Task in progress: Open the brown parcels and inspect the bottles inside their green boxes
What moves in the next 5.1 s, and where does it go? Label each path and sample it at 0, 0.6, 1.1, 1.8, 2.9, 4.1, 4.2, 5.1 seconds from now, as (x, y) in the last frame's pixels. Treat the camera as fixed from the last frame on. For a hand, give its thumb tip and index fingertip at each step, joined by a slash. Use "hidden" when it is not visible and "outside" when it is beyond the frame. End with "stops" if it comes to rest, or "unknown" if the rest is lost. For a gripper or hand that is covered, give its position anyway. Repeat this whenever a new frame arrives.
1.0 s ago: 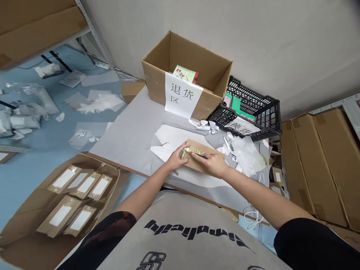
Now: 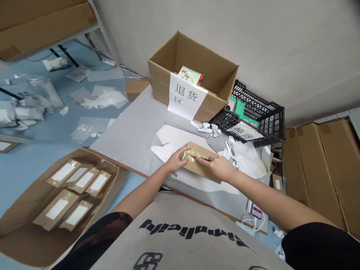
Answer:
small brown taped parcel: (202, 161) (204, 163) (210, 164) stops
red and black utility knife: (204, 158) (216, 164) (219, 165) (231, 173) (237, 180) (237, 189) stops
left hand: (187, 160)/(191, 149) (187, 161)/(190, 150) (201, 177)/(208, 154) (200, 177)/(209, 157) (199, 176)/(208, 158) (215, 185)/(221, 171) (213, 183)/(220, 171) (214, 184)/(224, 173)
right hand: (211, 166)/(198, 157) (223, 171)/(208, 162) (224, 172)/(211, 163) (240, 180)/(225, 170) (241, 185)/(233, 176) (241, 193)/(233, 181) stops

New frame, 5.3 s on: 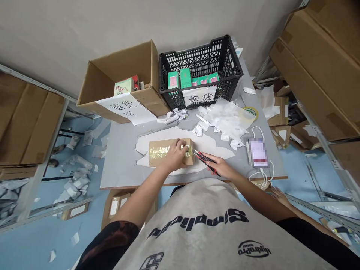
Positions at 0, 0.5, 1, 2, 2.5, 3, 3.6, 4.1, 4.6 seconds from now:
red and black utility knife: (206, 161) (205, 164) (211, 161) (205, 157) (204, 158) (205, 156) (204, 160) (205, 160) (210, 168)
left hand: (185, 166)/(189, 151) (185, 166)/(189, 150) (187, 167)/(186, 148) (183, 150)/(188, 139) (184, 150)/(188, 138) (184, 152)/(189, 141) (187, 171)/(189, 141) stops

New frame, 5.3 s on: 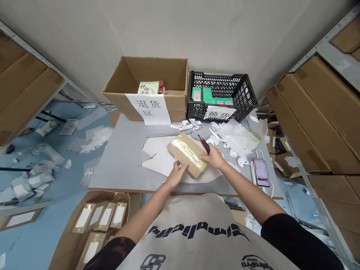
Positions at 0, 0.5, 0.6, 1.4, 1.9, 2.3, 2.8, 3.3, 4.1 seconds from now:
red and black utility knife: (205, 146) (220, 150) (223, 149) (215, 162) (215, 164) (217, 168) (222, 164) hidden hidden
left hand: (185, 162)/(181, 159) (192, 168)/(191, 143) (185, 169)/(192, 146) (196, 170)/(201, 144) (196, 170)/(201, 144) (197, 170)/(201, 144) (200, 156)/(200, 144) (178, 162)/(180, 155) (179, 167)/(180, 153)
right hand: (199, 159)/(204, 149) (218, 149)/(219, 150) (220, 149)/(221, 150) (216, 160)/(212, 152) (215, 161)/(210, 153) (216, 165)/(209, 158) (224, 166)/(223, 157) unknown

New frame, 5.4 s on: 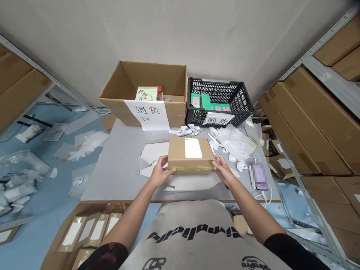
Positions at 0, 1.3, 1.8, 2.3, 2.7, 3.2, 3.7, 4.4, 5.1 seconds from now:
small brown taped parcel: (191, 154) (191, 165) (191, 162) (190, 163) stops
red and black utility knife: hidden (224, 176) (226, 174) (192, 163) (184, 162) (183, 160) (184, 161) (186, 162) (199, 163)
left hand: (175, 169)/(170, 157) (176, 179)/(169, 159) (180, 163)/(176, 152) (178, 167)/(176, 152) (173, 168)/(174, 154) (173, 169)/(175, 154) (177, 172)/(175, 155) stops
right hand: (214, 161)/(213, 159) (210, 178)/(209, 173) (224, 172)/(223, 170) (197, 168)/(191, 162) (189, 166)/(184, 160) (188, 164)/(178, 159) (189, 165)/(179, 161) (192, 166)/(181, 162) (206, 165)/(196, 161)

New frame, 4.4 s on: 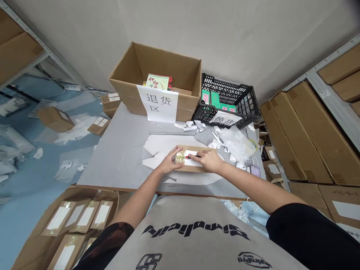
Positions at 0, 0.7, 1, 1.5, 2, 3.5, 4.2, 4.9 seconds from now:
red and black utility knife: (195, 156) (207, 159) (215, 159) (224, 159) (229, 161) (229, 167) (229, 165) (232, 171)
left hand: (184, 165)/(182, 149) (184, 165)/(182, 149) (184, 165)/(182, 149) (184, 165)/(182, 149) (184, 164)/(181, 149) (208, 174)/(213, 150) stops
right hand: (199, 161)/(189, 156) (213, 162)/(203, 157) (222, 162)/(212, 158) (231, 161)/(219, 157) (238, 164)/(225, 158) (227, 169)/(224, 158) (228, 169)/(222, 158) (229, 175)/(222, 163)

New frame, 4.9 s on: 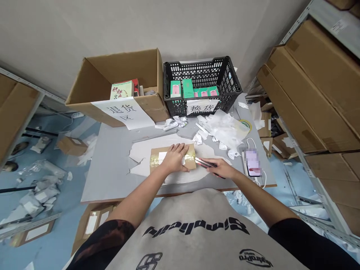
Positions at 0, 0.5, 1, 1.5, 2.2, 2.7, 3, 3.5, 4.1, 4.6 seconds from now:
small brown taped parcel: (173, 158) (173, 158) (171, 159) (172, 154) (176, 159) (167, 164) (165, 160) stops
red and black utility knife: (209, 166) (206, 154) (191, 142) (189, 163) (200, 150) (205, 163) (201, 161) (201, 159) (198, 159) (199, 166)
left hand: (187, 172)/(188, 146) (190, 172)/(189, 146) (173, 179)/(173, 173) unknown
right hand: (207, 170)/(200, 158) (202, 160)/(207, 146) (187, 155)/(189, 134) (183, 165)/(188, 161) (192, 154)/(197, 150) (199, 164)/(202, 161) (199, 163)/(196, 153) (197, 161)/(194, 151) (197, 163)/(193, 153) (197, 169)/(192, 160)

